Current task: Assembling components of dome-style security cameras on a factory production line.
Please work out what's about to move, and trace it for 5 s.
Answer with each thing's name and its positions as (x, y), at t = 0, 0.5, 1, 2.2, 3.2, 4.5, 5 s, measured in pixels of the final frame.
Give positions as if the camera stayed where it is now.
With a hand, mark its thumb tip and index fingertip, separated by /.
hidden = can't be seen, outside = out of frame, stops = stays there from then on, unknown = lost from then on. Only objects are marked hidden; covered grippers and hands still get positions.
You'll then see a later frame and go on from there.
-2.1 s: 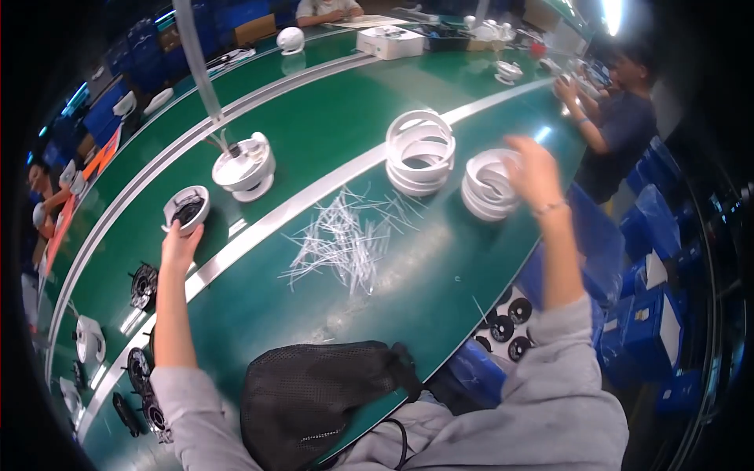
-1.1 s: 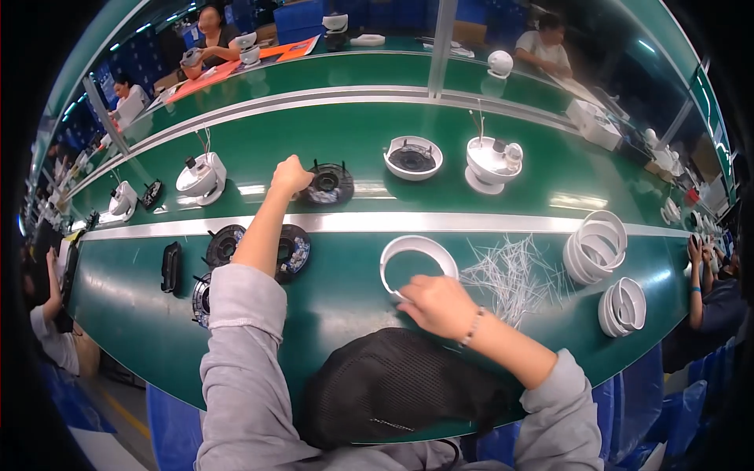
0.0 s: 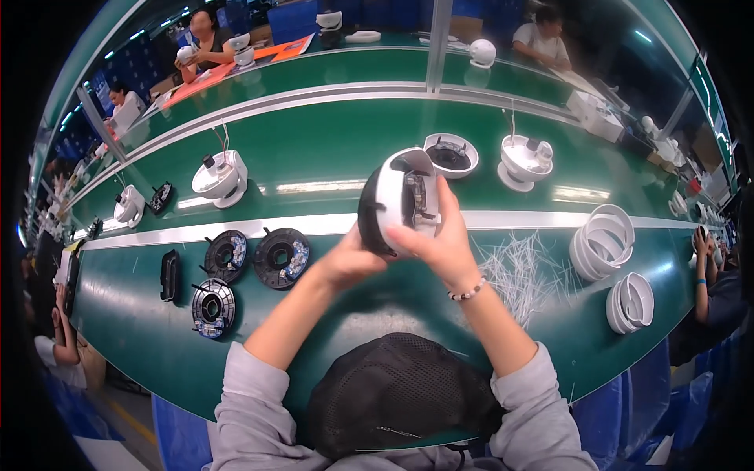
white plastic ring: (408, 200) (351, 233) (302, 235) (212, 248) (195, 257) (149, 191) (130, 197)
black disc with circuit board: (382, 210) (324, 246) (246, 245) (207, 251) (199, 258) (146, 187) (130, 198)
left hand: (382, 248)/(399, 203) (317, 192)/(377, 198) (282, 196)/(330, 200) (236, 206)/(275, 206) (216, 212)/(255, 219) (191, 177)/(204, 175) (196, 175)/(193, 179)
right hand: (386, 232)/(433, 180) (363, 291)/(381, 170) (307, 281)/(368, 189) (257, 290)/(301, 199) (236, 296)/(249, 208) unknown

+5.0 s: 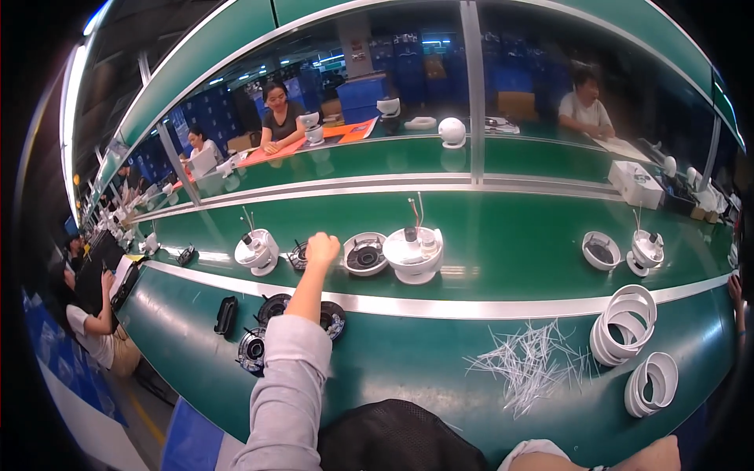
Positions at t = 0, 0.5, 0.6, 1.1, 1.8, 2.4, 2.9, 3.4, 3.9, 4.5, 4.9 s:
black disc with circuit board: (300, 256) (309, 254) (322, 253) (386, 282) (416, 264) (312, 330) (326, 352) (241, 313) (207, 310) (196, 286) (199, 276)
white plastic ring: (655, 382) (655, 382) (655, 382) (655, 382) (655, 382) (655, 382) (655, 382) (650, 362) (398, 376) (404, 342) (409, 350)
left hand: (330, 239)/(324, 242) (325, 266)/(319, 259) (328, 265)/(323, 259) (416, 315)/(415, 289) (380, 271)/(395, 254) (338, 265)/(416, 284) (332, 246)/(399, 247) (313, 239)/(376, 237) (298, 230)/(367, 225) (287, 227)/(349, 218) (293, 234)/(354, 222)

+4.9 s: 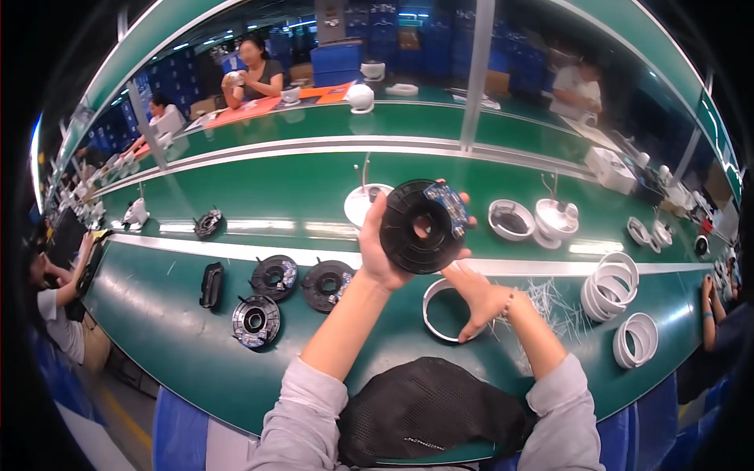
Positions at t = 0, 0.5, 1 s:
black disc with circuit board: (423, 226) (413, 224) (437, 239)
white plastic ring: (455, 310) (509, 220) (460, 239)
left hand: (377, 188)/(443, 180) (374, 189)/(435, 182) (389, 210)/(442, 202)
right hand: (463, 341)/(441, 266) (504, 269)/(513, 192) (436, 290)/(499, 195)

